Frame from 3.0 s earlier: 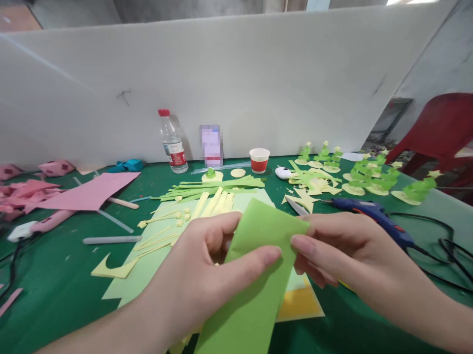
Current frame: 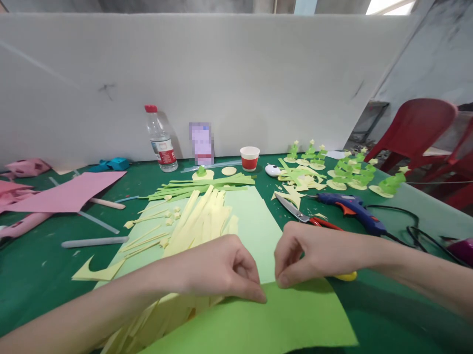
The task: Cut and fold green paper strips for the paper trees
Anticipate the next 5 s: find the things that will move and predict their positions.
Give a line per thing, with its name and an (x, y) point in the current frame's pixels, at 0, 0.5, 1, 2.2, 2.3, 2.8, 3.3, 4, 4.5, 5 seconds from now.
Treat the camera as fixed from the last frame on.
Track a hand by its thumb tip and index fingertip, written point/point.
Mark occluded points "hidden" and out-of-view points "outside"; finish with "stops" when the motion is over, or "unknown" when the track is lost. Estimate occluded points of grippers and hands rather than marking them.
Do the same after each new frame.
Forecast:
long green paper sheet: (251, 325) (251, 339) (251, 332) (250, 316) (253, 315) (254, 328) (283, 330) (307, 324) (311, 282) (315, 251)
left hand: (270, 305)/(244, 304) (270, 320)/(244, 326) (275, 306)/(249, 316) (282, 288)/(239, 299) (270, 291)/(231, 304) (264, 311)/(228, 323) (261, 319)/(216, 315) (254, 309)/(209, 297) (292, 255)/(284, 249) (243, 200)/(251, 201)
right hand: (279, 289)/(286, 298) (279, 286)/(273, 300) (278, 300)/(277, 307) (283, 276)/(331, 271) (293, 265)/(341, 259) (301, 279)/(305, 287) (297, 302)/(334, 283) (293, 278)/(331, 292) unknown

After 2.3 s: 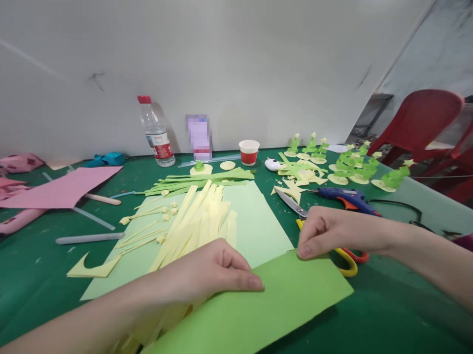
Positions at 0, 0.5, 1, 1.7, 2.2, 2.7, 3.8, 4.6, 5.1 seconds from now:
long green paper sheet: (251, 315) (252, 327) (282, 330) (308, 324) (312, 280) (316, 248) (294, 223) (277, 237) (287, 230)
left hand: (269, 289)/(228, 303) (262, 310)/(224, 322) (259, 319)/(212, 315) (252, 308)/(204, 297) (293, 253)/(284, 245) (241, 195)/(250, 195) (220, 188)/(221, 193) (266, 230)/(267, 233) (250, 212)/(256, 222)
right hand: (294, 263)/(345, 257) (302, 276)/(305, 284) (297, 301)/(336, 281) (293, 275)/(333, 290) unknown

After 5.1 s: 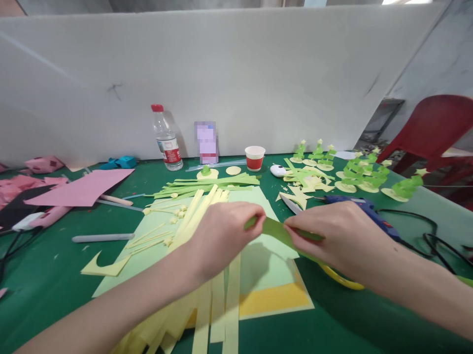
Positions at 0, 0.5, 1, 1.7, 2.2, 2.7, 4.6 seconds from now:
long green paper sheet: (292, 238) (302, 229) (273, 235) (275, 208) (250, 190) (265, 226) (286, 221)
left hand: (255, 219)/(261, 228) (225, 176)/(228, 180) (261, 231)/(251, 249) (258, 216)/(247, 239) (218, 196)/(216, 208) unknown
right hand: (289, 223)/(301, 243) (302, 218)/(307, 236) (278, 225)/(275, 233) (304, 194)/(308, 204) (342, 161)/(347, 164) (298, 206)/(291, 204) unknown

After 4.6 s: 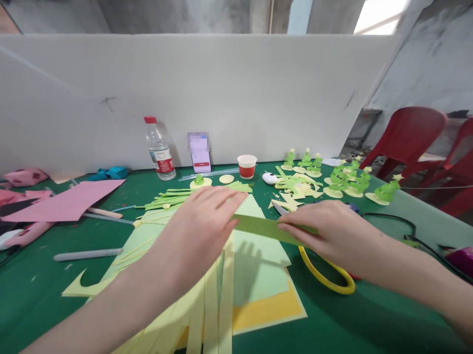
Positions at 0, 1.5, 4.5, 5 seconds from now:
long green paper sheet: (275, 230) (275, 255) (272, 243) (277, 243)
left hand: (239, 217)/(245, 205) (268, 247)/(274, 253) (255, 235)/(265, 246) (248, 230)/(255, 239)

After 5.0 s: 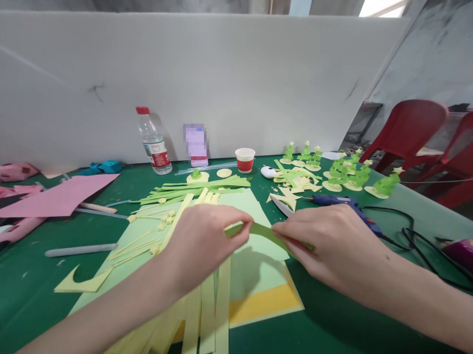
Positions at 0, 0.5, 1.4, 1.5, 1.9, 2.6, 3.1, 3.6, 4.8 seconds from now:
long green paper sheet: (275, 237) (309, 192) (272, 228) (270, 227) (280, 241) (240, 221) (252, 200) (240, 184) (271, 235)
left hand: (245, 223)/(253, 232) (210, 189)/(212, 197) (264, 217)/(258, 235) (263, 217)/(260, 234) (247, 216)/(259, 229) (228, 193)/(236, 193) (266, 238)/(249, 168) (238, 216)/(234, 157) (261, 234)/(261, 240)
right hand: (282, 230)/(275, 245) (303, 179)/(298, 182) (251, 241)/(243, 212) (254, 244)/(241, 215) (273, 219)/(256, 221) (256, 216)/(250, 203) (282, 202)/(285, 209) (313, 159)/(316, 141) (286, 246)/(285, 252)

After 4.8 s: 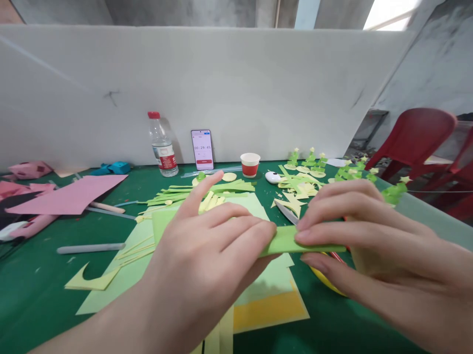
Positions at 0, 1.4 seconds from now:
long green paper sheet: (281, 240) (243, 219)
left hand: (271, 239)/(270, 245) (232, 207)/(232, 220)

